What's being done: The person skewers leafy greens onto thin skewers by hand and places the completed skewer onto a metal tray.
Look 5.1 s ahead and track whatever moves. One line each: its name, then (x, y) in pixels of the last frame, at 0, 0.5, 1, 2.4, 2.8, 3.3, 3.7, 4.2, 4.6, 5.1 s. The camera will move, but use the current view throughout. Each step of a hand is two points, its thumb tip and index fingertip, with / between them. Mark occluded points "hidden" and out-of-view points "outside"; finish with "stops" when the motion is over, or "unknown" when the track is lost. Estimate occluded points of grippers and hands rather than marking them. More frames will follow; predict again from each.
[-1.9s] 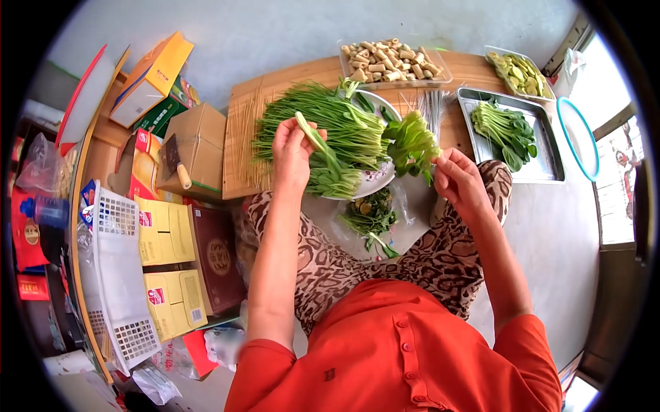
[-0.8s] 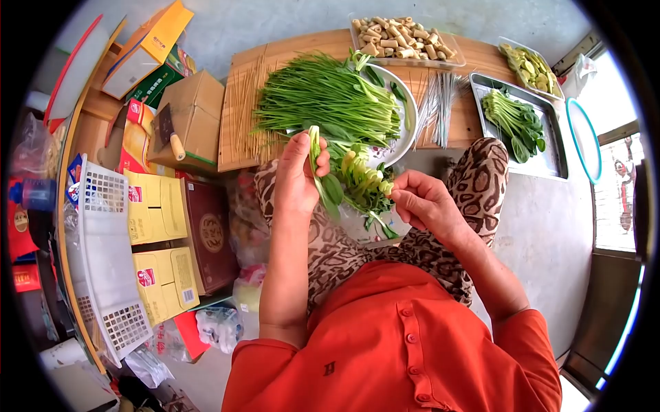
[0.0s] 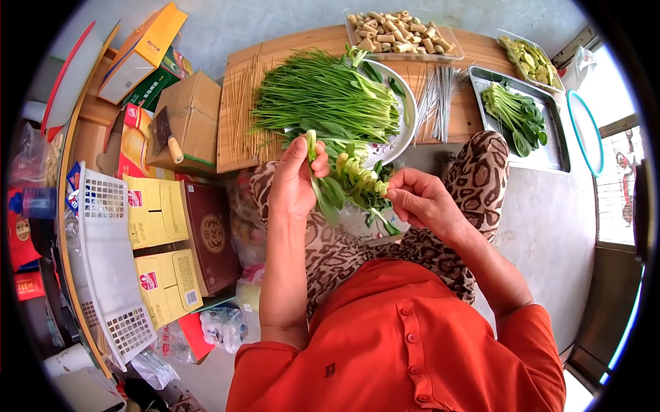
skewer of leafy greens: (359, 179) (358, 180) (360, 181) (438, 162) (441, 162) (438, 157) (443, 156) (444, 151) (447, 135) (393, 142)
bok choy sprig: (321, 179) (320, 182) (319, 184) (340, 148) (349, 133) hidden hidden hidden hidden hidden
small bok choy leaf: hidden hidden hidden hidden hidden hidden hidden (366, 56) (358, 56) (357, 95)
left hand: (297, 140)/(312, 139) (298, 142)/(311, 140) (307, 149)/(315, 144) (351, 154)/(355, 148) (352, 134)/(352, 128) (361, 134)/(361, 127) (371, 84)/(377, 84) (377, 76)/(377, 75) (357, 46)/(356, 43) (356, 87)/(350, 83)
right hand: (390, 191)/(391, 198) (390, 193)/(390, 200) (392, 193)/(392, 200) (471, 178)/(465, 184) (470, 180)/(465, 186) (467, 174)/(462, 181) (471, 177)/(468, 183) (470, 176)/(466, 180) (474, 163)/(469, 169) (434, 165)/(428, 168)

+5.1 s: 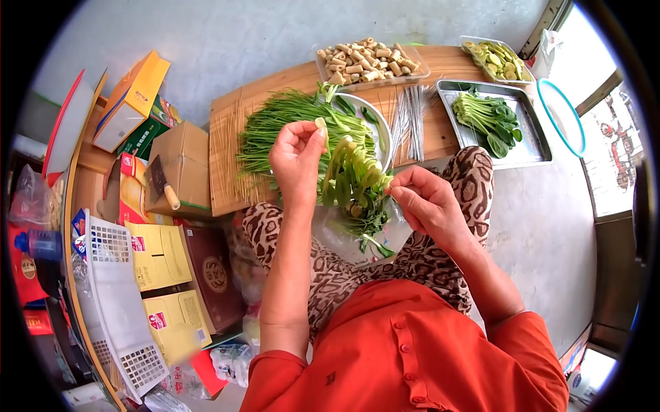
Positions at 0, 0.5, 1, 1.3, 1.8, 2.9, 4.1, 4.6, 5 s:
skewer of leafy greens: (357, 175) (351, 179) (350, 179) (357, 176) (365, 174) (366, 182) (517, 76) (490, 94) (508, 87)
small bok choy leaf: (324, 137) (323, 140) (323, 141) (334, 149) hidden hidden hidden hidden hidden
left hand: (321, 129)/(316, 127) (321, 134)/(315, 131) (321, 134)/(317, 131) (331, 140)/(330, 137) (347, 144)/(356, 138) (370, 168)/(369, 156) (308, 166)/(311, 164) (333, 200)/(336, 200) (335, 204)/(338, 203)
right hand: (395, 190)/(392, 193) (390, 191)/(386, 195) (390, 191)/(386, 195) (391, 186)/(386, 191) (407, 173)/(397, 183) (405, 180)/(395, 188) (537, 87)/(529, 85) (471, 114)/(470, 112) (520, 98)/(516, 94)

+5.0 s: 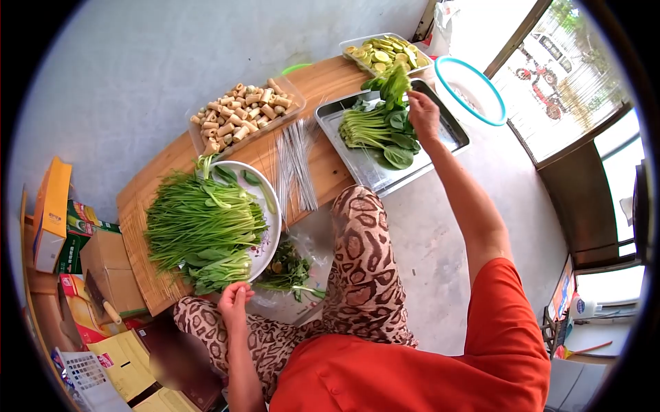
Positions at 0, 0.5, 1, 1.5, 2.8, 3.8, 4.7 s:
skewer of leafy greens: (393, 91) (384, 115) (380, 117) (376, 125) stops
thin metal skewer: hidden hidden hidden hidden (276, 221) (272, 237) (260, 241)
handful of leafy greens: hidden hidden hidden hidden (212, 280) (219, 275) (186, 248)
left hand: (240, 287)/(244, 284) (247, 288)/(250, 285) (253, 287)/(255, 284) (257, 289)/(258, 285) (258, 289)/(264, 283) (240, 282)/(238, 273) (174, 242)/(175, 230)
right hand: (410, 97)/(405, 95) (376, 124)/(375, 121) (364, 137)/(364, 134) (321, 149)/(323, 148) (281, 203)/(283, 206) (277, 229)/(275, 235) (271, 240)/(267, 245)

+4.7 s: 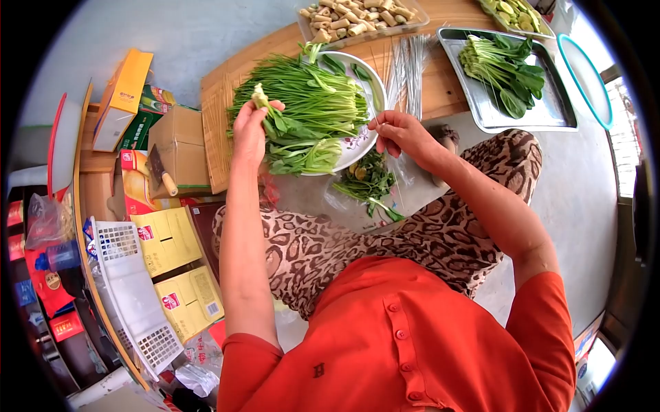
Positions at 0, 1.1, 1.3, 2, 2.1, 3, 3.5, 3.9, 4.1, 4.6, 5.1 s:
thin metal skewer: (366, 125) (341, 155) (341, 155) (340, 158) (340, 158) (340, 154) (346, 152) (343, 159) (340, 163) stops
handful of leafy greens: (276, 117) (302, 159) (302, 159) (301, 161) (301, 162) (318, 168) (298, 162) (297, 162) (298, 162) (296, 164) (291, 166)
left hand: (265, 108)/(268, 98) (286, 137)/(293, 131) (288, 138)/(292, 133) (286, 141)/(292, 135) (287, 141)/(292, 135) (321, 148)/(323, 143) (287, 145)/(293, 132) (287, 145)/(291, 139) stops
right hand: (378, 127)/(371, 132) (361, 165)/(350, 171) (361, 166)/(350, 171) (359, 166)/(347, 173) (359, 167)/(348, 173) (358, 161)/(347, 167) (363, 153)/(351, 161) unknown

